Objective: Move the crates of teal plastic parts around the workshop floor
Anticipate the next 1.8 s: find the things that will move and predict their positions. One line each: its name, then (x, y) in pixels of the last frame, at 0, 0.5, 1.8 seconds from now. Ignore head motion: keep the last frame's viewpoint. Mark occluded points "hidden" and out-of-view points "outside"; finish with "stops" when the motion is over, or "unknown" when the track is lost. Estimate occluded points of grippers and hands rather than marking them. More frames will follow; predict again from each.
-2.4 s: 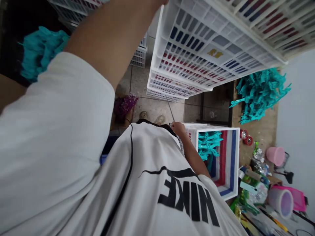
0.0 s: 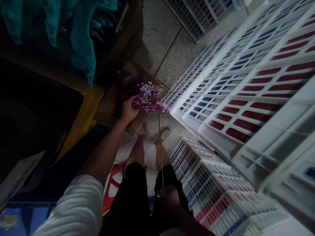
bunch of purple artificial flowers: (144, 100) hidden (137, 91)

